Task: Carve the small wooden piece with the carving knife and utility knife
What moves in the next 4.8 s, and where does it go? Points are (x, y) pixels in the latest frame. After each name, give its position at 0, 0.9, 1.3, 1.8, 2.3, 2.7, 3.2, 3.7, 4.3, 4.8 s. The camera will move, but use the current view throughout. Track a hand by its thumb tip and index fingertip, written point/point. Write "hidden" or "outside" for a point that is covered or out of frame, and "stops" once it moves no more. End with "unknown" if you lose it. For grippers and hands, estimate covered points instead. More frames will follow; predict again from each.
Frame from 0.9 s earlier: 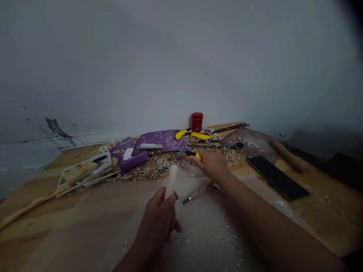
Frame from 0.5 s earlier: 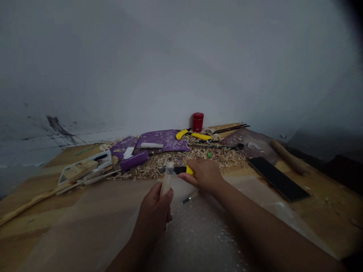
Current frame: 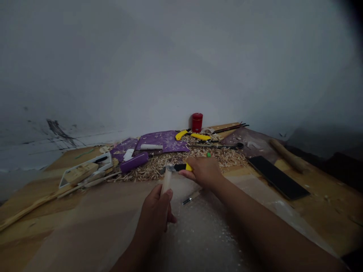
yellow and black utility knife: (187, 167) (186, 174) (186, 172) (195, 160) (187, 171) (195, 161) (183, 182) (188, 173) (198, 155) (187, 171)
left hand: (170, 189)/(172, 195) (177, 199)/(172, 182) (174, 199)/(171, 183) (177, 197)/(173, 184) (173, 198)/(171, 191) (174, 203)/(173, 194) (172, 206)/(167, 198) (174, 217)/(170, 206) (181, 214)/(178, 205) (173, 197)/(165, 172)
right hand: (179, 171)/(189, 166) (176, 180)/(187, 172) (176, 177)/(186, 169) (188, 162)/(197, 163) (178, 176)/(189, 170) (189, 161)/(199, 162) (173, 188)/(184, 180) (178, 179)/(190, 171) (193, 155)/(201, 157) (179, 176)/(187, 171)

